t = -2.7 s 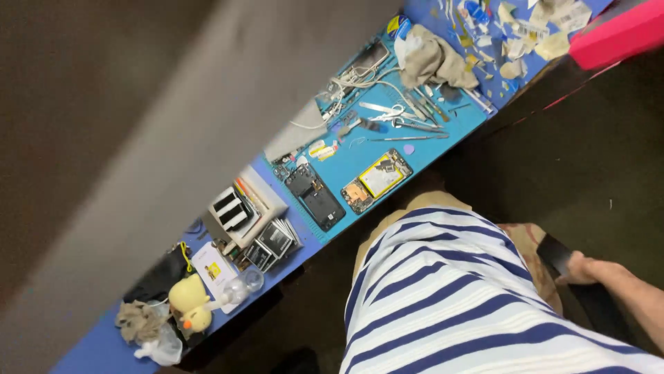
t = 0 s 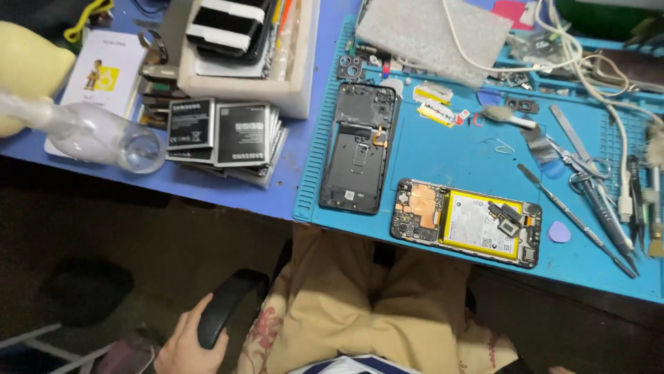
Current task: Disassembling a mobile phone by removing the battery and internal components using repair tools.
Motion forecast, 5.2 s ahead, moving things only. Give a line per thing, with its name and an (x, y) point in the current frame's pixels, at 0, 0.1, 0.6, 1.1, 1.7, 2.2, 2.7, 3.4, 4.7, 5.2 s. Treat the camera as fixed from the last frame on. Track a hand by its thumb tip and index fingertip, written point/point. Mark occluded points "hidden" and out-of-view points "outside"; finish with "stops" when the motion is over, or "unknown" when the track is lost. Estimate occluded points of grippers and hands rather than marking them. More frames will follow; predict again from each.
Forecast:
small black speaker module: (506, 219) (506, 219) (506, 219) (506, 219) (506, 219) (506, 219) (506, 219) (506, 216) (378, 116) (378, 116)
office chair with black armrests: (226, 306) (227, 304) (249, 293) (232, 309) stops
left hand: (222, 334)/(210, 291) (222, 332)/(210, 291) (238, 324)/(225, 286) (290, 287)/(294, 277) (387, 217)/(383, 209) (368, 201)/(373, 206) (475, 245)/(463, 217) (478, 238)/(454, 194) (442, 225)/(437, 221) (488, 249)/(472, 216)

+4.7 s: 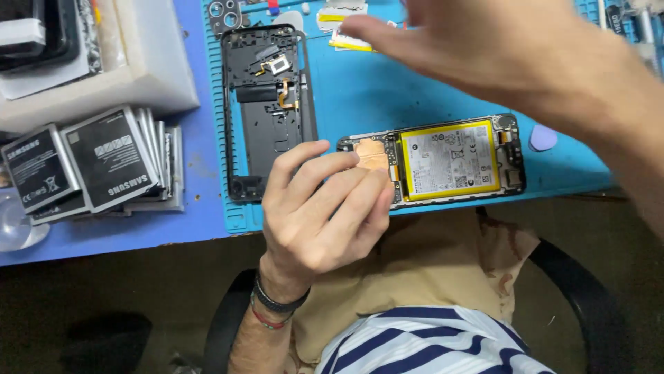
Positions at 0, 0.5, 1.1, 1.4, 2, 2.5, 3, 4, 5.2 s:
left hand: (386, 185)/(381, 181) (456, 195)/(425, 157) (486, 207)/(461, 138) stops
right hand: (348, 29)/(440, 33) (543, 140)/(530, 116) (561, 139)/(513, 119) (547, 142)/(514, 123) (524, 170)/(514, 131) (530, 173)/(512, 135) (526, 171)/(516, 144) (526, 177)/(517, 148) (512, 154)/(540, 121)

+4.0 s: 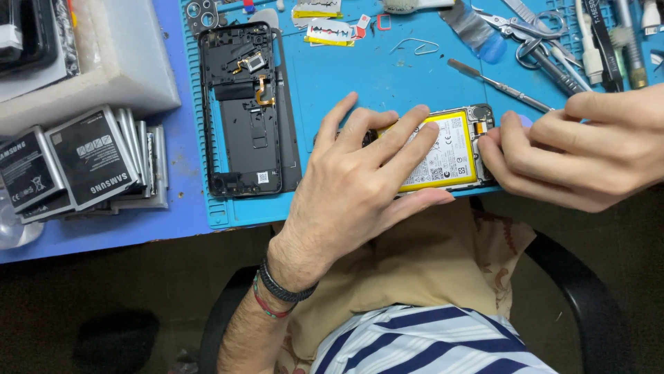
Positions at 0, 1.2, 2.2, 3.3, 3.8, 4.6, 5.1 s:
opened phone with yellow-edged battery: (413, 153) (417, 151) (417, 139) (403, 148) (401, 151) (403, 157) (407, 155)
left hand: (454, 196)/(429, 129) (456, 193)/(430, 127) (493, 181)/(480, 118) (476, 183)/(465, 125) (476, 189)/(467, 128) (391, 199)/(380, 119) (380, 229)/(399, 133)
right hand: (500, 164)/(491, 135) (487, 141)/(514, 107) (505, 145)/(514, 139) (485, 133)/(510, 155) (481, 135)/(517, 141) (545, 121)/(545, 106) (561, 121)/(550, 106)

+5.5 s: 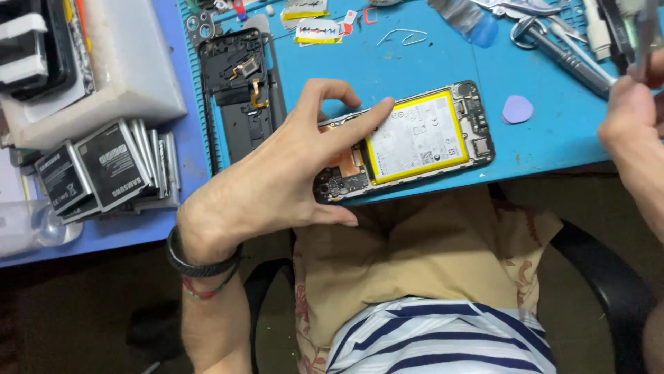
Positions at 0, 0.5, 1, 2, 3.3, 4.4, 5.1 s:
opened phone with yellow-edged battery: (400, 142) (407, 183) (435, 218) (424, 196) (423, 202) (415, 203) (407, 207)
double-ended metal spudger: (641, 57) (595, 116) (585, 160) (526, 189) (519, 191) (531, 174) (499, 169)
left hand: (350, 229)/(387, 106) (357, 213)/(366, 186) (429, 227)/(458, 186) (417, 195)/(445, 169) (410, 200)/(443, 174) (403, 202)/(439, 178) (399, 211)/(428, 183)
right hand: (658, 104)/(660, 95) (577, 115)/(576, 101) (534, 154)/(549, 149) (534, 219)/(519, 185) (529, 211)/(507, 165) (547, 199)/(522, 167) (504, 198)/(498, 178)

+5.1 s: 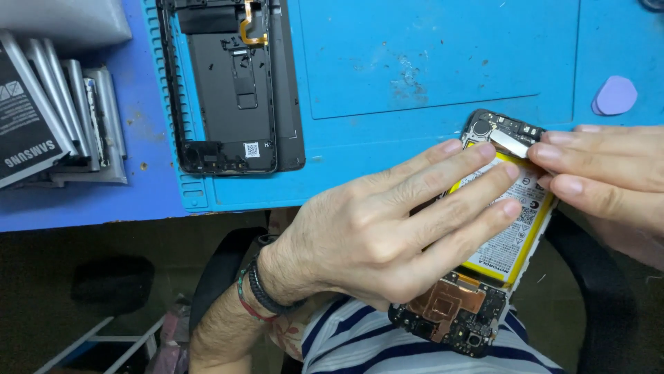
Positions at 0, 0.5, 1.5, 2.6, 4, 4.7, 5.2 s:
opened phone with yellow-edged battery: (479, 233) (479, 234) (490, 233) (490, 224) (479, 236) (479, 239) (496, 236)
double-ended metal spudger: (555, 170) (541, 172) (662, 124) (588, 184) (575, 263) (574, 265) (643, 174)
left hand: (472, 240)/(511, 202) (479, 236)/(514, 204) (490, 246)/(514, 213) (492, 227)/(520, 197) (480, 223)/(498, 212) (480, 223)/(498, 215) (492, 222)/(500, 214)
right hand: (548, 204)/(556, 183) (553, 214)/(544, 188) outside/(605, 113) (593, 219)/(597, 189) (535, 209)/(533, 165) (537, 212)/(531, 177) (648, 187)/(639, 182)

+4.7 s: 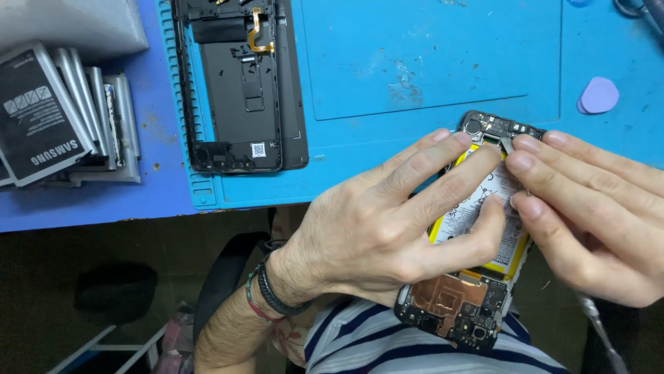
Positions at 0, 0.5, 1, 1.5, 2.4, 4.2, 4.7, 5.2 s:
opened phone with yellow-edged battery: (472, 231) (488, 228) (484, 225) (477, 224) (482, 230) (488, 226) (487, 226) (478, 233)
double-ended metal spudger: (565, 258) (636, 173) (590, 178) (567, 174) (575, 266) hidden (565, 90) (565, 90)
left hand: (471, 215)/(489, 209) (484, 214)/(492, 207) (476, 209)/(491, 207) (469, 210)/(489, 206) (465, 223)/(495, 207) (493, 215)/(492, 211) (483, 214)/(494, 208) (465, 221)/(489, 211)
right hand: (530, 209)/(523, 175) (640, 187)/(630, 181) (606, 220)/(588, 179) (570, 200)/(577, 169) (537, 208)/(533, 170) unknown

